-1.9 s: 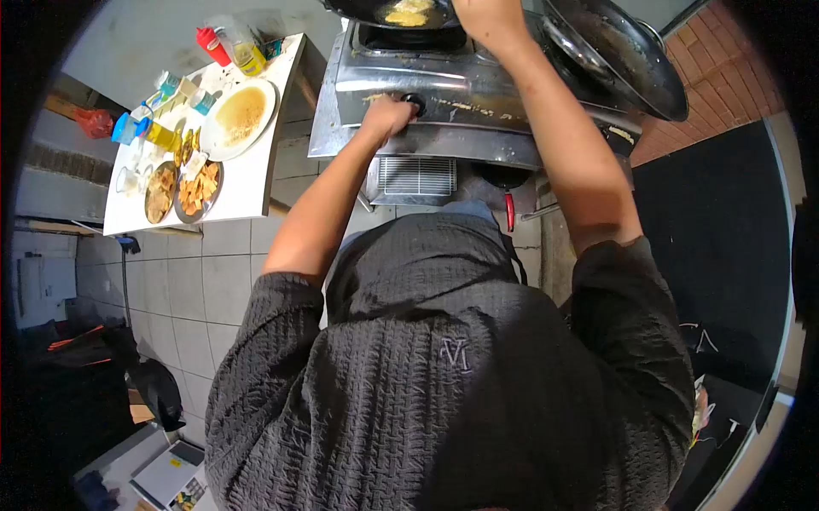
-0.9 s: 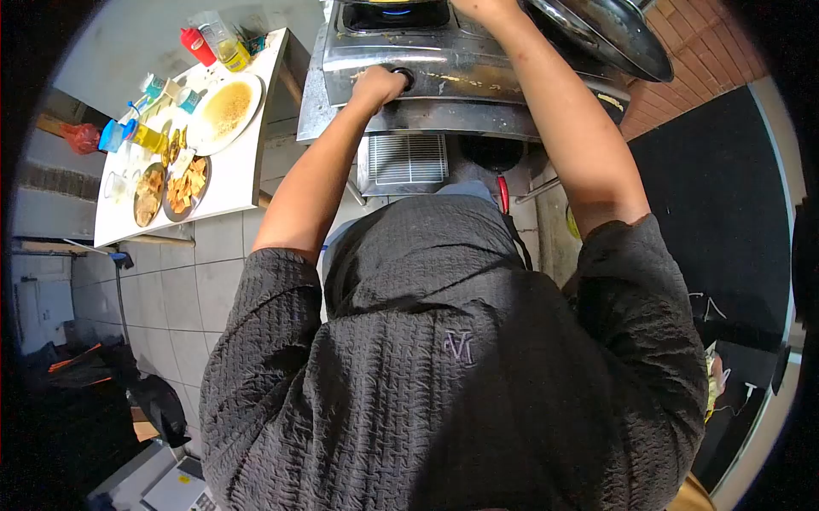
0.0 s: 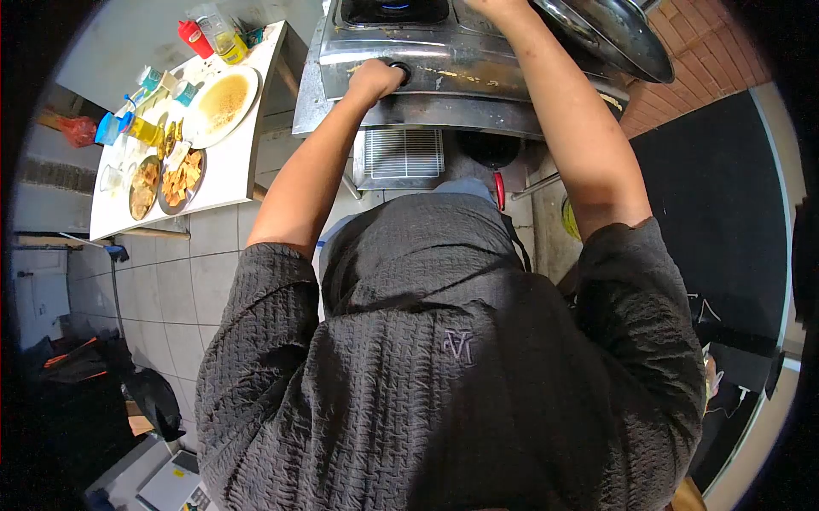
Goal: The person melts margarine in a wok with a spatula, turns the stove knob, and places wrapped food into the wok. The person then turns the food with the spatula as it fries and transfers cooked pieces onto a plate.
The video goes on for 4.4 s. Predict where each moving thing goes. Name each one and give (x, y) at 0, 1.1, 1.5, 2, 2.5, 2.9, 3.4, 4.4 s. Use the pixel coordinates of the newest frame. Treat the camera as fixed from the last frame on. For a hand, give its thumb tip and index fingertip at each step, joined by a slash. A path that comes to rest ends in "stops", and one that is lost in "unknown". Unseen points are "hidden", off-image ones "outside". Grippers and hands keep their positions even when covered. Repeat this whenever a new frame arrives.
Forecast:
left hand: (400, 74)/(384, 79) (364, 53)/(353, 75) (293, 25)/(293, 42) (255, 6)/(257, 15) (244, 1)/(248, 9) outside/(247, 2) stops

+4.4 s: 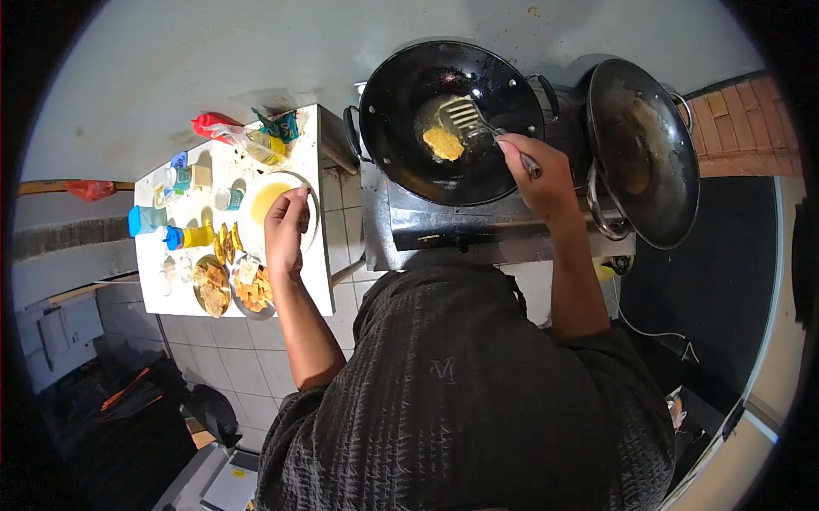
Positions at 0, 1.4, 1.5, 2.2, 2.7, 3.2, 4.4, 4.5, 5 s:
slotted metal spatula: (467, 119) (450, 155) (442, 141) (445, 146) (445, 144) (449, 146) stops
golden oblong fritter: (443, 143) (419, 157) (419, 146) (431, 162) stops
right hand: (506, 147)/(505, 137) (515, 119)/(500, 131) (509, 116)/(495, 128) (509, 220)/(501, 211) (507, 215)/(499, 205) (506, 217)/(499, 208) (513, 210)/(504, 202) (510, 212)/(502, 204) (514, 206)/(506, 197)

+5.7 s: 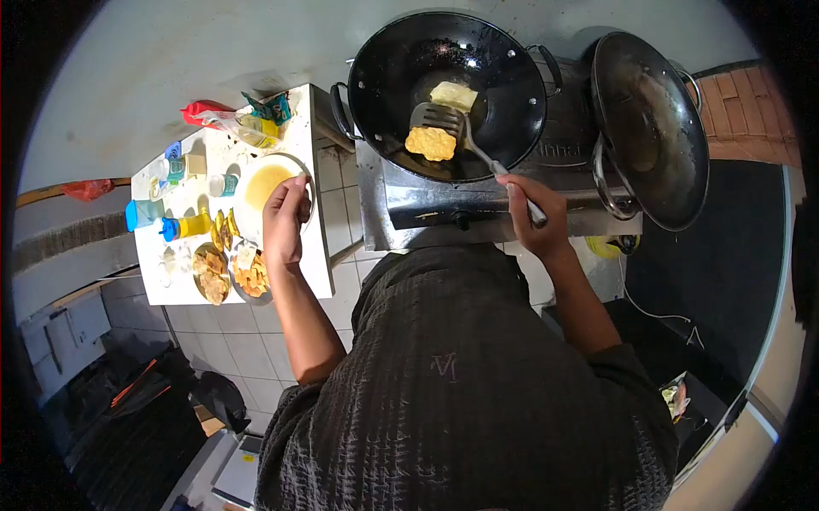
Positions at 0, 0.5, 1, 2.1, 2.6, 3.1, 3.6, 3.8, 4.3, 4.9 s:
slotted metal spatula: (442, 121) (450, 122) (444, 123) (444, 126) (443, 127) (402, 96) (221, 258) (205, 281) (175, 294) (171, 243)
golden oblong fritter: (430, 143) (436, 139) (434, 143) (429, 142) (421, 136) (397, 105) (258, 231) (233, 254) (206, 269) (206, 269)
left hand: (298, 179)/(309, 180) (299, 179)/(310, 180) (302, 183)/(312, 184) (305, 186)/(315, 186) (308, 184)/(318, 186) (300, 227)/(309, 228) (230, 328)/(237, 325) (211, 364)/(217, 360) (226, 400)/(232, 397) (199, 329)/(207, 328)
right hand: (513, 192)/(503, 182) (520, 183)/(511, 175) (519, 183)/(508, 176) (513, 196)/(504, 186) (530, 132)/(510, 136) (547, 70)/(518, 87) (235, 211)/(249, 222) (214, 249)/(219, 256) (193, 296)/(191, 290) (237, 295)/(229, 280)

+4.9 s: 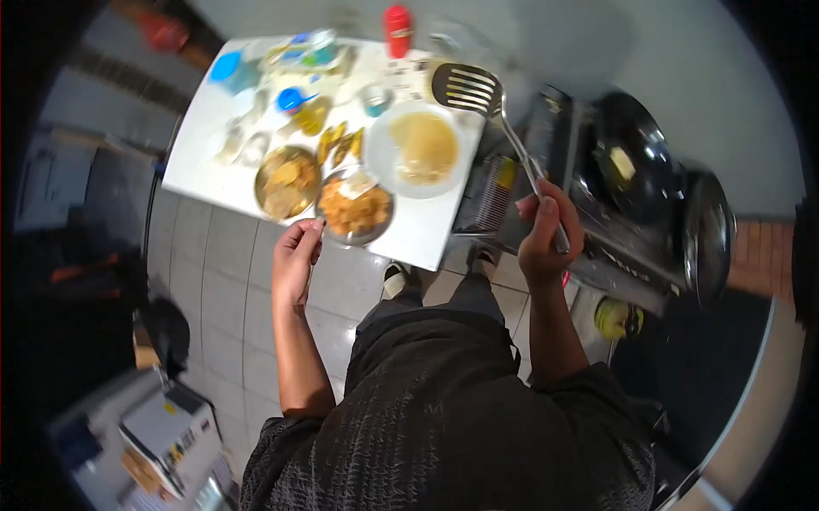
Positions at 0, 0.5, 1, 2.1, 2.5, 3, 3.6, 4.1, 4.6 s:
slotted metal spatula: (470, 89) (684, 179) (657, 175) (638, 170) (635, 171) (645, 177) stops
pale square wrapped food piece: (622, 162) (622, 162) (616, 165) (606, 171) stops
left hand: (318, 221)/(324, 227) (563, 179)/(558, 185) (570, 170)/(566, 175) (560, 134)/(557, 141) (585, 135)/(575, 140) (611, 130)/(593, 131) stops
right hand: (549, 200)/(540, 180) (698, 214)/(694, 208) (690, 185)/(676, 187) (686, 189)/(671, 190) (684, 190)/(669, 193) (686, 188)/(673, 196) (678, 183)/(668, 198) stops

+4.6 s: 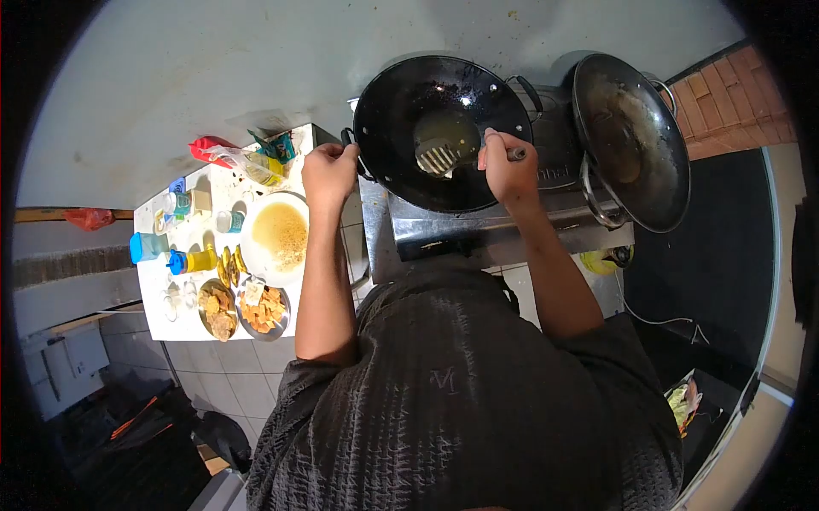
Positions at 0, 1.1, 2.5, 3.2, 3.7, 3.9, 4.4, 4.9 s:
slotted metal spatula: (438, 157) (438, 158) (448, 135) (452, 130) (453, 140) (455, 142) (456, 140) (472, 121)
pale square wrapped food piece: (436, 162) (437, 163) (447, 138) (448, 138) (451, 143) stops
right hand: (488, 134)/(485, 161) (485, 140)/(480, 166) (499, 124)/(492, 147) (511, 116)/(500, 140) (504, 135)/(498, 157) (502, 138)/(496, 156) (502, 135)/(496, 154) (523, 111)/(513, 126)

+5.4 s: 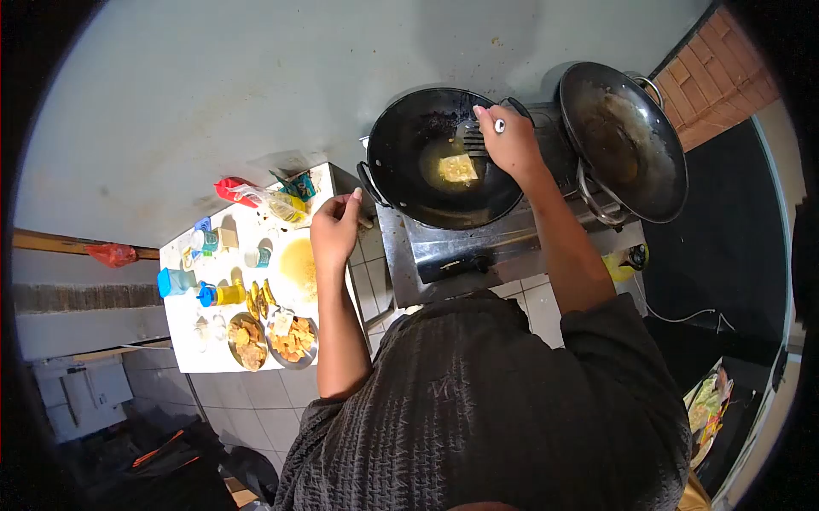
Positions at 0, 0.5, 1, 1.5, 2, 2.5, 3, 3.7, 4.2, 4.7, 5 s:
slotted metal spatula: (475, 141) (442, 139) (434, 162) (453, 156) (463, 163) (458, 164) (461, 159) (457, 175) (454, 192) (452, 200) (437, 198)
left hand: (357, 192)/(353, 202) (350, 200)/(349, 211) (353, 198)/(352, 208) (357, 197)/(358, 207) (359, 198)/(359, 207) (362, 203)/(360, 211) (363, 214)/(362, 222) (362, 211)/(361, 220) (357, 210)/(357, 219) stops
right hand: (478, 109)/(492, 125) (452, 116)/(468, 131) (450, 149)/(468, 162) (462, 151)/(479, 159) (499, 171)/(501, 178) (504, 194)/(505, 189) (506, 198)/(504, 184) (495, 215)/(491, 203) (492, 232)/(488, 220) (492, 237)/(490, 224) (495, 191)/(494, 188)

